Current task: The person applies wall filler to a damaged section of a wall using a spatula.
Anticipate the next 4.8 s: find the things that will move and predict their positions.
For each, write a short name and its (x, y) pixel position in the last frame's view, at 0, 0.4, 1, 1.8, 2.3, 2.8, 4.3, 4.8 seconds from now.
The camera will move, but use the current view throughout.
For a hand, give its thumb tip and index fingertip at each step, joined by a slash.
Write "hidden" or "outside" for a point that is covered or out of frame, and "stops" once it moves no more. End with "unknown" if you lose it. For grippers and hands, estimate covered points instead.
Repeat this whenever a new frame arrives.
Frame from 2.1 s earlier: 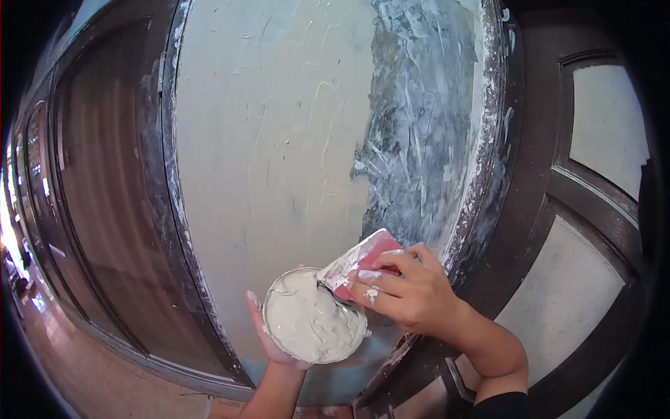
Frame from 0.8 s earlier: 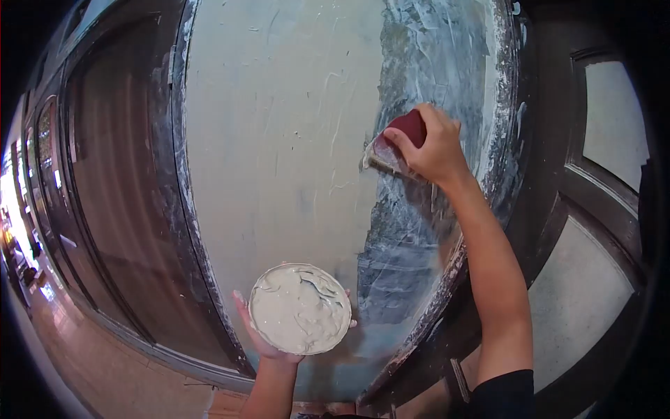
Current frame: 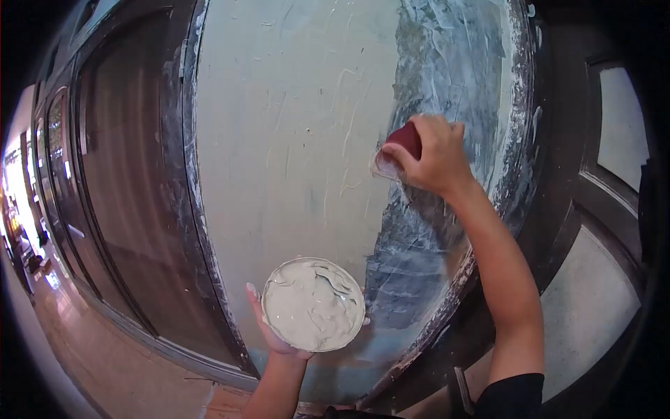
round tub of wall filler: (313, 305) (314, 303) (317, 303) (298, 321) (286, 338) (298, 348) (307, 288) (273, 279)
red plastic spatula: (401, 152) (404, 143) (407, 158) (359, 260) (367, 332) (357, 324) (434, 43) (420, 9)
left hand: (248, 289)/(297, 260) (250, 288)/(297, 258) (248, 285)/(312, 256) (232, 294)/(293, 275) (220, 308)/(279, 290) (230, 318)/(290, 301) (237, 268)/(304, 243) (201, 265)/(260, 228)
right hand: (388, 147)/(412, 125) (390, 144)/(413, 122) (394, 148)/(418, 124) (385, 285)/(371, 277) (376, 374)/(357, 368) (364, 364)/(345, 356) (431, 13)/(452, 19) outside

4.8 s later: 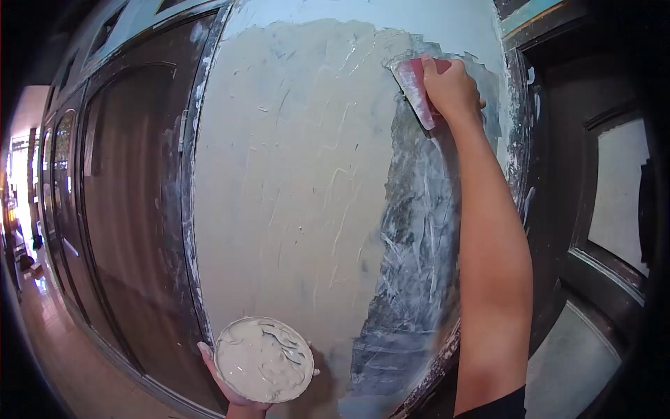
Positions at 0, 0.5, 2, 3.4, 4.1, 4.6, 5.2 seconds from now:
round tub of wall filler: (264, 359) (257, 358) (237, 365) (241, 379) (215, 387) (216, 409) (238, 416)
red plastic spatula: (419, 89) (431, 80) (416, 77) (452, 100) (277, 385) (275, 392) (269, 377)
left hand: (198, 341)/(253, 314) (185, 344)/(231, 312) (171, 373)/(190, 335) (182, 367)/(222, 347) (163, 347)/(210, 347) (162, 360)/(222, 367) (182, 361)/(243, 368)
right hand: (426, 58)/(453, 69) (436, 51)/(466, 67) (419, 46)/(451, 57) (468, 71)/(487, 89) outside/(273, 416) outside outside/(267, 418)

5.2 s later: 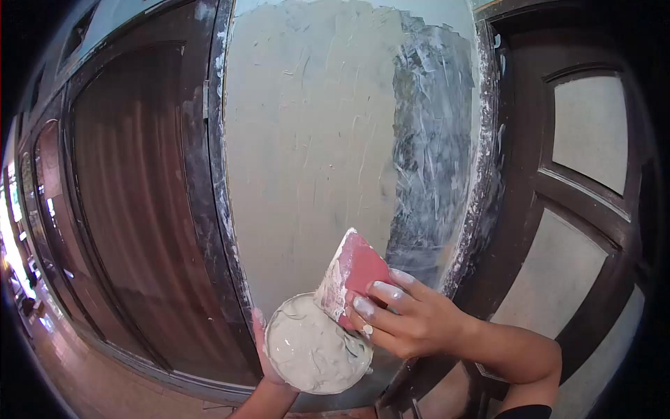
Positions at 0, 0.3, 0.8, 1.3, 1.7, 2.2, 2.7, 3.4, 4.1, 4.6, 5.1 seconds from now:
round tub of wall filler: (317, 345) (335, 331) (355, 316) (352, 309) (347, 303) (310, 310) (289, 304) (294, 305) (295, 309) (295, 312) (292, 323)
red plastic spatula: (352, 279) (359, 274) (374, 271) (374, 266) (385, 238) (432, 85) (421, 66) (410, 65) (416, 63) (431, 52) (411, 67)
left hand: (252, 309)/(310, 296) (273, 299)/(331, 280) (294, 289)/(349, 270) (292, 286)/(345, 264) (286, 285)/(339, 263) (256, 298)/(292, 282) (233, 316)/(275, 281) (240, 320)/(275, 280) unknown
right hand: (374, 328)/(360, 318) (376, 322)/(360, 308) (389, 303)/(381, 295) (393, 293)/(383, 284) (406, 263)/(398, 252) (433, 66)/(437, 65) (425, 48)/(438, 47) (418, 43)/(433, 42) (419, 43)/(435, 44) (434, 34)/(448, 40) (418, 43)/(434, 45)

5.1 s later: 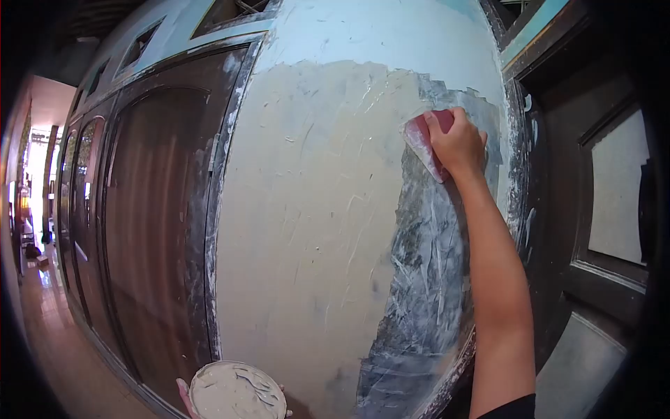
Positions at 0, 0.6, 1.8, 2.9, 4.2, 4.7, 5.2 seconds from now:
round tub of wall filler: (231, 390) (219, 400) outside outside outside outside outside
red plastic spatula: (428, 140) (463, 131) outside outside outside outside outside
right hand: (435, 110)/(456, 114) (465, 107)/(486, 120) outside outside outside outside outside

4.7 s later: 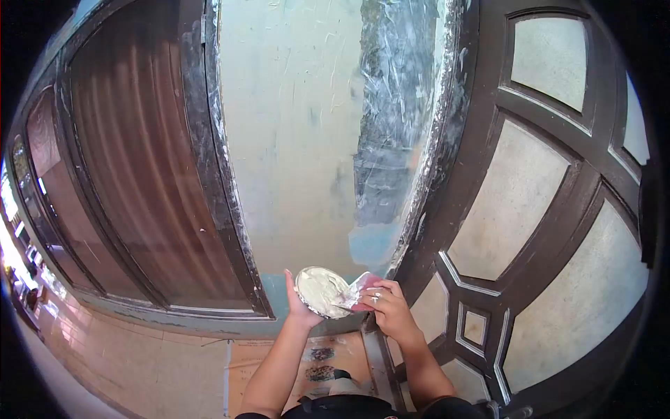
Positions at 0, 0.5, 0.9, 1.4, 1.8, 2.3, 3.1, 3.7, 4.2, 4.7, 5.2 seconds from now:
round tub of wall filler: (323, 292) (315, 296) (283, 315) (296, 322) (303, 316) (310, 310) (311, 310) (313, 296) (316, 279) (329, 282) (333, 282)
red plastic spatula: (358, 292) (368, 283) (372, 259) (362, 233) (362, 230) (363, 235) (365, 237) (349, 251) (346, 254) (352, 254) (351, 251)
left hand: (282, 270)/(328, 267) (272, 281)/(313, 272) (242, 310)/(268, 294) (257, 327)/(278, 304) (266, 324)/(286, 301) (271, 314)/(293, 293) (272, 312)/(296, 292) (273, 299)/(299, 280) (274, 277)/(307, 257) (288, 274)/(321, 260) (293, 273)/(325, 261)
right hand: (377, 306)/(361, 299) (381, 290)/(376, 282) (380, 261)/(380, 257) (369, 231)/(369, 228) (369, 230)/(370, 225) (370, 231)/(369, 229) (370, 233)/(370, 231) (366, 250)/(357, 247) (365, 261)/(350, 260) stops

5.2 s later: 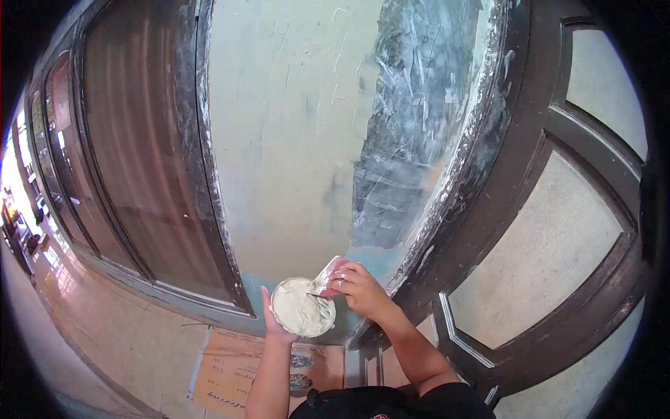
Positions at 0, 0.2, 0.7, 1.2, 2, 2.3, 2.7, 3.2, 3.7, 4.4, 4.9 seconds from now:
round tub of wall filler: (303, 307) (306, 310) (303, 313) (288, 321) (292, 325) (291, 325) (291, 328) (285, 325) (281, 301) (277, 302) (286, 307)
red plastic spatula: (330, 278) (328, 275) (347, 256) (355, 263) (352, 257) (350, 262) (348, 264) (347, 253) (321, 263) (311, 266) (312, 268)
left hand: (260, 287)/(300, 280) (264, 288)/(303, 282) (262, 295)/(300, 288) (247, 304)/(284, 296) (251, 308)/(288, 299) (249, 308)/(286, 301) (250, 311)/(286, 302) (243, 310)/(280, 301) (231, 284)/(271, 272) (225, 283)/(271, 270) (233, 286)/(279, 275)
right hand: (344, 290)/(329, 284) (341, 288)/(327, 282) (363, 263)/(356, 256) (364, 264)/(363, 260) (361, 262)/(360, 258) (359, 264)/(358, 261) (356, 267)/(355, 264) (357, 256)/(355, 252) (339, 278)/(322, 274) (321, 292)/(309, 286) (330, 291)/(310, 287)

